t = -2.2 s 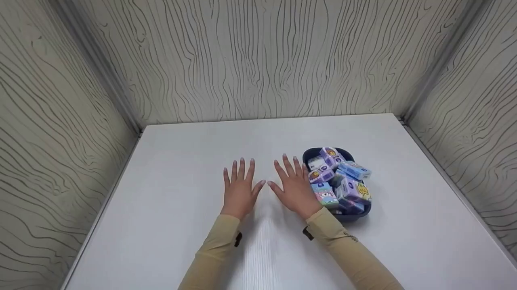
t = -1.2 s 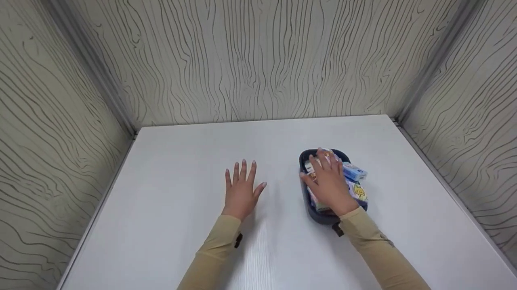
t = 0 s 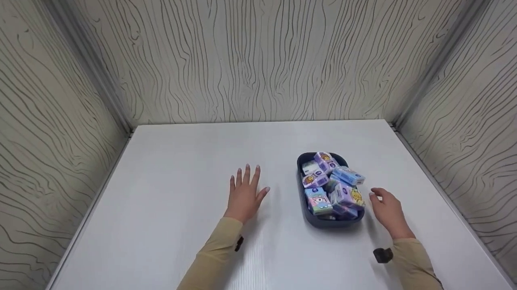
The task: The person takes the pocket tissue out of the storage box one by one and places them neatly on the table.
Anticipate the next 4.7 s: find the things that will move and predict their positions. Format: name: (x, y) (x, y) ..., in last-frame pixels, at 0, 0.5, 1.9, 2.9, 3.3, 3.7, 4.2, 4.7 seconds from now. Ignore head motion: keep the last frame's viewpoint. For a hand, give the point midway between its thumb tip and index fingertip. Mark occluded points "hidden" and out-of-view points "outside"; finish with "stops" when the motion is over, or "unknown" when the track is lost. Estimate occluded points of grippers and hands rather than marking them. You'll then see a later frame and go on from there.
blue tissue pack with white cartoon: (318, 201) (318, 201) (323, 201) (321, 199) (300, 193) (264, 200) (234, 197) (222, 180)
left hand: (269, 184) (270, 187) (329, 210) (327, 208) (305, 200) (270, 205) (243, 206) (229, 189)
right hand: (377, 198) (364, 199) (358, 198) stops

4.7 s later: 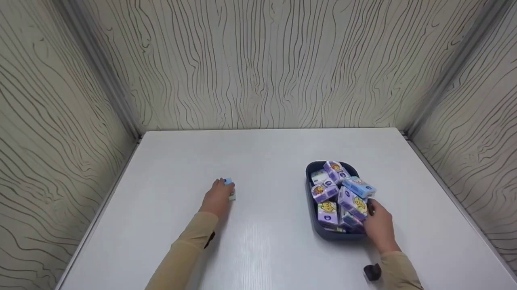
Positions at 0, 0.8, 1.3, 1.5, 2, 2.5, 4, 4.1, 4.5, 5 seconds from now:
blue tissue pack with white cartoon: (229, 188) (225, 173) (225, 172) (221, 175) stops
purple tissue pack with yellow cartoon: (353, 202) (353, 202) (353, 202) (353, 202) (353, 202) (355, 205) (329, 185) (325, 185) (283, 183) (265, 190)
left hand: (236, 198) (234, 182) (235, 180) (244, 178) (304, 184) (347, 205) (330, 193) (325, 191) (289, 192) (277, 205)

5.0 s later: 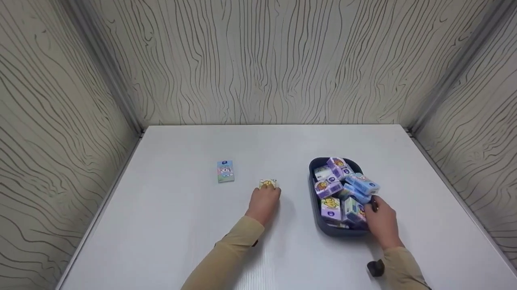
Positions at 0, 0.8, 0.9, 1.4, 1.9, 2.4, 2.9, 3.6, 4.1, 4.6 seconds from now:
purple tissue pack with yellow cartoon: (268, 186) (255, 174) (252, 172) (243, 169) (239, 168) stops
purple tissue pack with brown cartoon: (328, 187) (328, 187) (328, 187) (328, 187) (328, 187) (328, 187) (328, 187) (332, 186) (332, 184) (330, 175)
left hand: (280, 201) (269, 190) (266, 187) (258, 183) (254, 181) (255, 179) (282, 178) (336, 195) (338, 194) (330, 186)

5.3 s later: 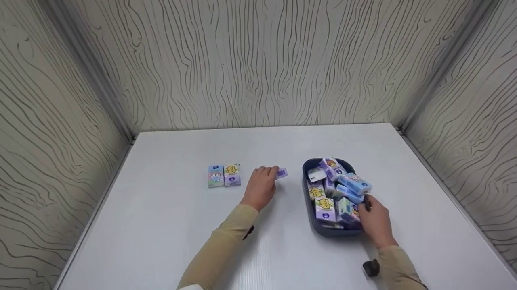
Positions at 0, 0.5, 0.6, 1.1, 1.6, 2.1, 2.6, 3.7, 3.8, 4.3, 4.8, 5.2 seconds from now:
purple tissue pack with brown cartoon: (277, 173) (266, 182) (266, 182) (260, 176) (250, 172) stops
purple tissue pack with yellow cartoon: (326, 210) (326, 210) (326, 210) (326, 210) (326, 210) (326, 210) (326, 210) (327, 211) (327, 211) (328, 210) (324, 197) (295, 184)
left hand: (282, 182) (273, 192) (274, 193) (270, 185) (263, 181) (257, 180) (282, 181) (335, 223) (335, 223) (337, 222) (334, 209) (307, 195)

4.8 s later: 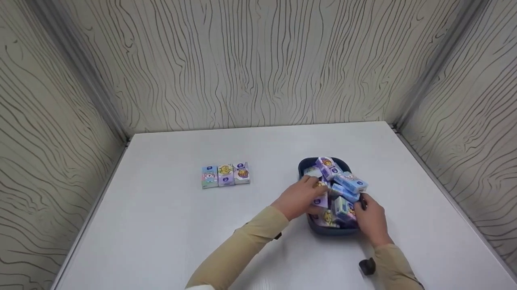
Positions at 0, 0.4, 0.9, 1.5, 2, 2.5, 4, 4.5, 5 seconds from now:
purple tissue pack with yellow cartoon: (320, 196) (291, 184) (278, 195) (274, 185) (265, 175) (258, 170) stops
left hand: (330, 208) (303, 194) (288, 204) (285, 194) (276, 188) (271, 184) (314, 179) (356, 190) (358, 199)

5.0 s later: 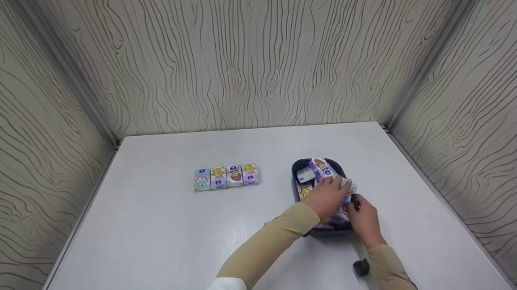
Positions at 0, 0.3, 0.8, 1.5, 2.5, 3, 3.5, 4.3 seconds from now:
blue tissue pack with white cartoon: (344, 184) (341, 183) (338, 187) (310, 162) (277, 181) (267, 172) stops
left hand: (351, 199) (349, 203) (346, 205) (318, 180) (289, 195) (280, 182) (279, 180) (294, 177)

